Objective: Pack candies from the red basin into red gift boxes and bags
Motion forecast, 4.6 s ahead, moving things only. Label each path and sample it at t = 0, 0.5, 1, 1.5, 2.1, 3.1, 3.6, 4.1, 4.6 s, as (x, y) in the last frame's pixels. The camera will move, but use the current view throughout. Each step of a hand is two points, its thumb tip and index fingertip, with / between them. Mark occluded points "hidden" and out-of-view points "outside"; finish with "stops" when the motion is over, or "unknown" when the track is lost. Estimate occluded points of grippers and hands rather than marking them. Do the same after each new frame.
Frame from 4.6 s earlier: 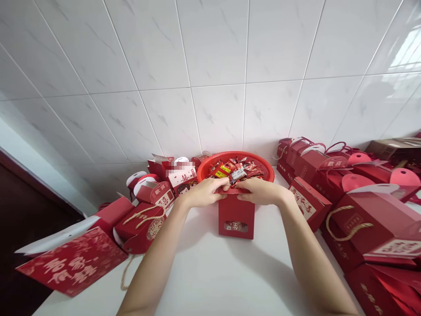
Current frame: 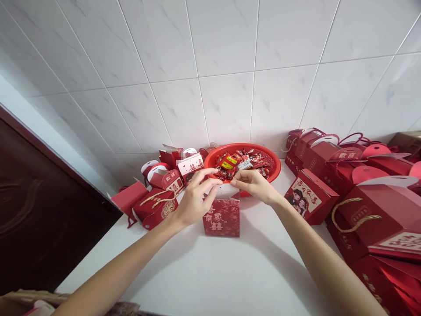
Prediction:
handful of wrapped candies: hidden hidden hidden hidden (246, 162) (250, 157) (260, 157) stops
left hand: (216, 186)/(223, 187) (223, 169)/(226, 165) unknown
right hand: (229, 182)/(235, 187) (247, 152)/(250, 158) (246, 156)/(250, 160) (247, 157)/(250, 161) (239, 170)/(240, 160) (246, 155)/(252, 159) (259, 148)/(262, 152) stops

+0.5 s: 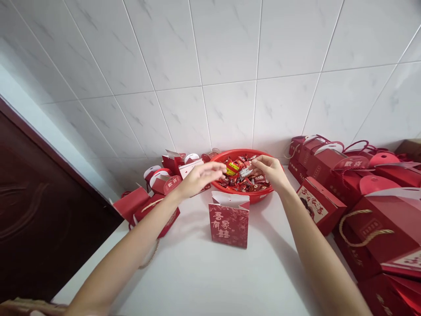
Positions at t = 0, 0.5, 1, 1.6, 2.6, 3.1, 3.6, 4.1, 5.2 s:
handful of wrapped candies: hidden hidden hidden (249, 169) (254, 164) (263, 165) (263, 165) (263, 166) (263, 162)
right hand: (250, 160)/(253, 166) (249, 163)/(254, 167) (250, 164)/(253, 168) (242, 177)/(243, 167) (249, 162)/(256, 166) (263, 155)/(265, 160) (261, 156)/(262, 160) (262, 155)/(262, 159) (263, 154)/(262, 157)

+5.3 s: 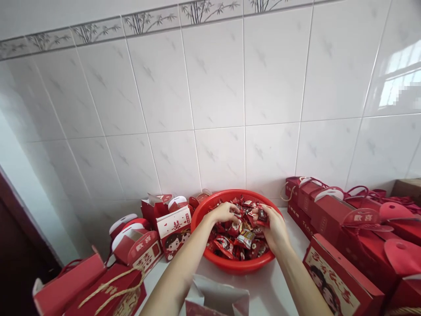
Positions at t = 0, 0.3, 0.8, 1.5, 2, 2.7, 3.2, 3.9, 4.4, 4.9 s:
left hand: (237, 222)/(239, 215) (233, 207)/(235, 211) (250, 231)/(246, 230) (248, 221)/(247, 226) (236, 206)/(239, 206) (251, 233)/(259, 224) (251, 231)/(254, 233) (246, 228)/(252, 217) (237, 213)/(242, 198) (239, 209)/(241, 196)
right hand: (258, 204)/(258, 206) (260, 205)/(262, 206) (262, 204)/(265, 205) (263, 207)/(266, 206) (268, 208)/(270, 207) (266, 208)/(268, 206) (266, 207)/(267, 206) (266, 206)/(268, 207) (264, 208)/(267, 207) (262, 210)/(263, 208)

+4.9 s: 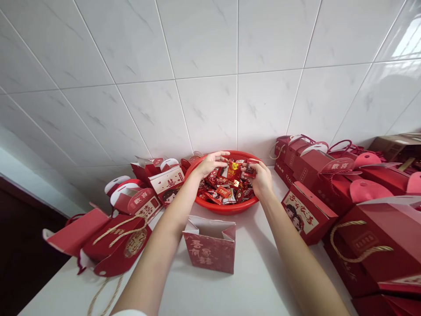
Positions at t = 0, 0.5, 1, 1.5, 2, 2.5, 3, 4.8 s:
handful of wrapped candies: (249, 169) (240, 167) (246, 164) stops
left hand: (228, 166)/(230, 155) (227, 163)/(229, 153) (231, 165)/(233, 166) (231, 184)/(231, 183) (228, 190)/(227, 189) (227, 186)/(232, 181) (230, 188)/(230, 181) unknown
right hand: (250, 166)/(251, 164) (240, 165)/(244, 163) (247, 162)/(250, 161) stops

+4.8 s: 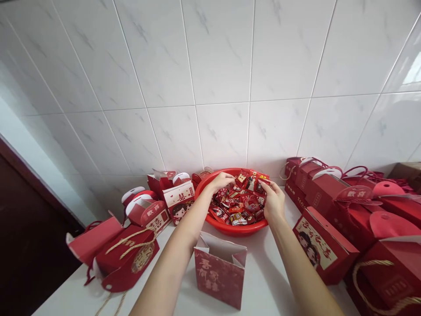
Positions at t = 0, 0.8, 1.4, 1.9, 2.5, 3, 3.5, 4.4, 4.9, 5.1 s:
handful of wrapped candies: (258, 183) (259, 183) (260, 182) (259, 182) (260, 183) (260, 181) (260, 183) (262, 178) (240, 194) (235, 199)
right hand: (261, 182)/(263, 182) (262, 181)/(264, 182) (262, 181)/(265, 181) (263, 181)/(265, 181) (264, 181)/(266, 181) (263, 181)/(266, 182) (264, 181)/(266, 182) (266, 174)/(266, 176) (241, 184)/(242, 187) (239, 183)/(235, 189)

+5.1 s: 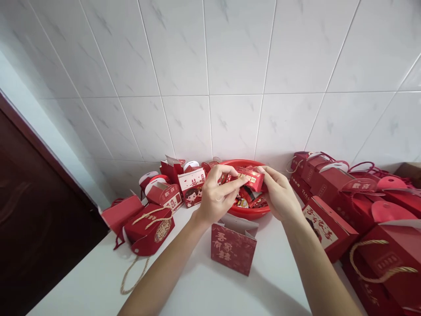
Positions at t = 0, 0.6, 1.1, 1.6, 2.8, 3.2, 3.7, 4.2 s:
red floral gift bag with gold characters: (233, 247) (233, 246) (242, 241) (242, 237) (243, 239) (243, 240) (242, 232) (241, 229)
handful of wrapped candies: (252, 180) (263, 185) (261, 195) (255, 196) (249, 210) hidden hidden hidden
left hand: (238, 180)/(251, 178) (226, 217)/(231, 223) (237, 227)/(244, 210) (238, 225)/(239, 207) (237, 229)/(246, 207) (237, 229)/(245, 211) (232, 213)/(241, 213) (236, 211)/(252, 212)
right hand: (257, 165)/(251, 173) (261, 182)/(264, 176) (252, 198)/(257, 191) (244, 198)/(253, 196) (250, 208)/(237, 200) (249, 216)/(233, 216) (257, 204)/(251, 200) (254, 208)/(270, 223)

